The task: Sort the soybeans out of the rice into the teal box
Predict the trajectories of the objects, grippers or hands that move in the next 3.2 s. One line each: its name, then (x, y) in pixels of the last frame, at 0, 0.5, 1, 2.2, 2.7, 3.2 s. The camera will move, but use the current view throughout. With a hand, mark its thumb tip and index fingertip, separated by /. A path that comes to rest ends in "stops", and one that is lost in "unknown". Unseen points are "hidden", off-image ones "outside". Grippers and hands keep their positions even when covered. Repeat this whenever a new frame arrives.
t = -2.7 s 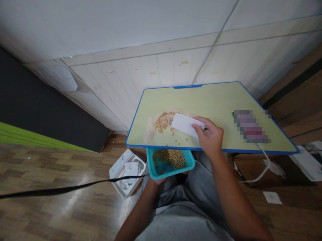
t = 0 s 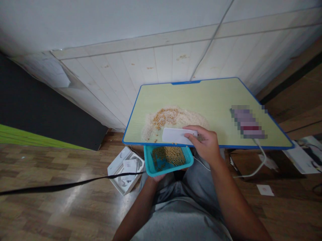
white rectangular card: (180, 136) (177, 131) (167, 131) (163, 132) (159, 133) (158, 134)
right hand: (185, 134)/(182, 130) (183, 129)/(179, 126) (173, 129)/(169, 126) (168, 130)/(163, 128) (164, 130)/(160, 128) (164, 130)/(159, 129)

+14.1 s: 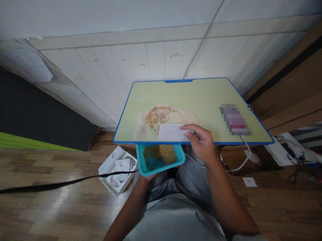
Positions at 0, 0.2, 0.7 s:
white rectangular card: (175, 133) (183, 128) (186, 131)
right hand: (186, 131)/(180, 131) (195, 128)/(190, 126) (198, 132)/(193, 128)

